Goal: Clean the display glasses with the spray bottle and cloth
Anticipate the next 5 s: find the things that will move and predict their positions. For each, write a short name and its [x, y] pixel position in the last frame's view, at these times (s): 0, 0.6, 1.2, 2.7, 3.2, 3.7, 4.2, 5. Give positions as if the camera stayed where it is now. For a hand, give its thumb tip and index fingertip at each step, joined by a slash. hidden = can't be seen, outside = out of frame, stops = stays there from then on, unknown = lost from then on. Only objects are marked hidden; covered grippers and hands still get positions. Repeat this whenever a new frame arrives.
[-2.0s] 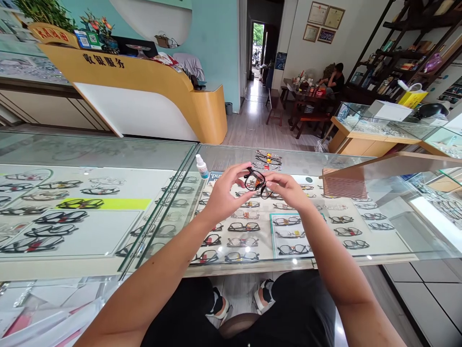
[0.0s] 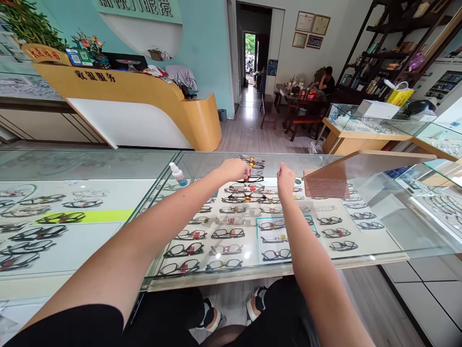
clear-framed glasses: [253, 167] [253, 167] [250, 169] [227, 188] [210, 171] [219, 175] [224, 180] [228, 182]
left hand: [245, 178]/[247, 178] [247, 170]/[248, 168] [248, 169]/[249, 168] [223, 187]/[222, 187] [209, 175]/[206, 177] [213, 180]/[213, 182] [216, 183]/[219, 184] [222, 187]/[223, 188]
right hand: [281, 159]/[286, 175] [274, 162]/[281, 177] [274, 165]/[280, 178] [227, 190]/[231, 190] [244, 180]/[247, 183] [232, 191]/[227, 187] [226, 200]/[222, 181] [233, 190]/[233, 176]

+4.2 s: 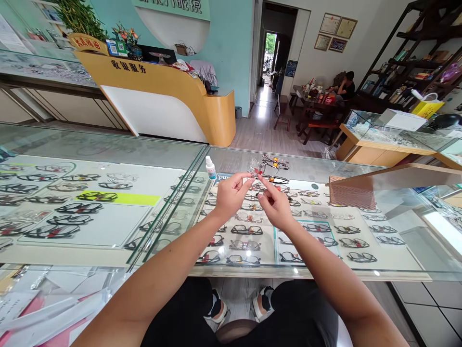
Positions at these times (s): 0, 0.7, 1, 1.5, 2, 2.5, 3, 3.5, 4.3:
clear-framed glasses: [257, 176] [261, 179] [265, 183] [272, 179] [276, 177] [276, 174] [262, 186] [260, 188] [273, 179]
small white spray bottle: [211, 168] [211, 168] [211, 168] [211, 168] [208, 165] [225, 169] [244, 184] [246, 184] [225, 167]
left hand: [253, 179]/[253, 180] [257, 183]/[256, 184] [264, 187]/[260, 188] [246, 173]/[251, 177] [216, 164]/[207, 159] [231, 165]/[230, 171] [248, 171]/[250, 188] [251, 173]/[251, 187] [230, 165]/[231, 169]
right hand: [259, 197]/[255, 178] [267, 188]/[266, 174] [260, 193]/[256, 182] [265, 188]/[261, 181] [269, 186]/[264, 182] [271, 184]/[265, 183] [261, 195]/[253, 197] [260, 196]/[253, 199] [274, 184]/[265, 183]

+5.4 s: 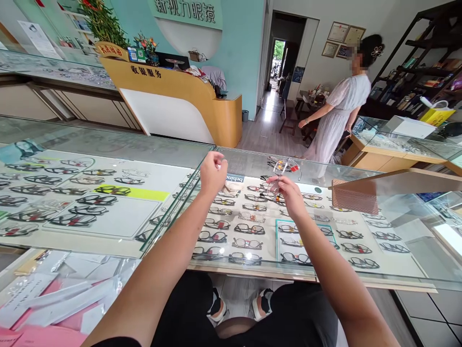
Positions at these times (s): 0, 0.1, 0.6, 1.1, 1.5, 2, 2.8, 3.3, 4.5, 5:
clear-framed glasses: [277, 180] [277, 180] [276, 181] [276, 181] [276, 180] [277, 180] [268, 183] [263, 188] stops
beige cleaning cloth: [232, 189] [232, 189] [232, 189] [237, 192] [236, 188] [241, 178] [254, 172] [255, 178] stops
left hand: [225, 164]/[223, 159] [234, 172]/[235, 171] [229, 194]/[239, 185] [238, 178]/[237, 184] [237, 194]/[239, 184] [243, 171]/[244, 172] [252, 172]/[257, 171] [261, 177]/[254, 177] [263, 181]/[260, 182] [264, 183]/[263, 182]
right hand: [278, 183]/[270, 183] [277, 183]/[270, 183] [276, 184]/[269, 183] [276, 184]/[270, 186] [276, 184]/[269, 185] [276, 185]/[268, 185] [267, 186]/[263, 196] [262, 190]/[256, 200] stops

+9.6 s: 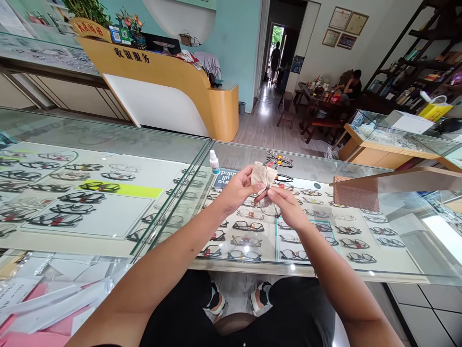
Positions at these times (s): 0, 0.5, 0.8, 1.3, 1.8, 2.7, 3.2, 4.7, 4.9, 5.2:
clear-framed glasses: [266, 191] [267, 190] [264, 188] [280, 181] [277, 181] [272, 183] stops
beige cleaning cloth: [263, 177] [262, 178] [260, 174] [262, 176] [268, 185] stops
left hand: [267, 183]/[264, 178] [268, 182]/[264, 178] [259, 169]/[258, 178] [260, 169]/[262, 174] [270, 181]/[275, 185] [273, 183]/[275, 183] [276, 190]/[276, 185] [273, 187]/[279, 184] [276, 191]/[276, 185] [270, 181]/[276, 183]
right hand: [267, 190]/[258, 203] [268, 190]/[258, 203] [265, 191]/[256, 203] [287, 177]/[274, 184] [281, 179]/[268, 182] [275, 182]/[271, 198] [275, 182]/[273, 197] [279, 181]/[274, 191] [275, 182]/[272, 193] [276, 182]/[270, 190]

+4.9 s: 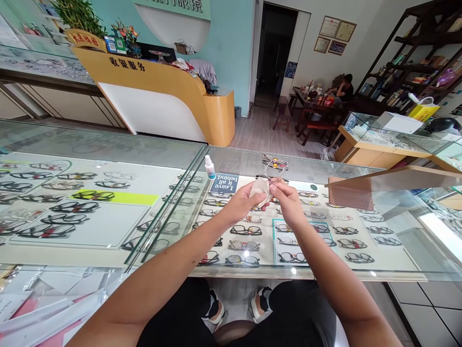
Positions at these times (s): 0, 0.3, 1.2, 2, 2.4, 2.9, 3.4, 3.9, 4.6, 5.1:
clear-framed glasses: [268, 186] [268, 186] [267, 187] [270, 186] [274, 184] [289, 189] [279, 195] [270, 191] [268, 144] [281, 113]
beige cleaning cloth: [260, 190] [260, 188] [259, 187] [261, 191] [262, 188] [238, 173] [249, 188] [249, 188] hidden hidden
left hand: [270, 194]/[272, 188] [265, 184]/[271, 186] [268, 189]/[270, 188] [271, 194]/[272, 192] [262, 182]/[264, 192] [240, 171]/[235, 180] [261, 196]/[253, 162] [264, 192]/[254, 171] [262, 154]/[236, 123] [269, 137]/[242, 94]
right hand: [270, 185]/[267, 196] [271, 185]/[265, 193] [270, 186]/[269, 195] [271, 185]/[268, 194] [280, 181]/[274, 184] [293, 177]/[285, 181] [283, 183]/[279, 195] [287, 176]/[271, 191] [277, 164]/[297, 136] [297, 139]/[312, 109]

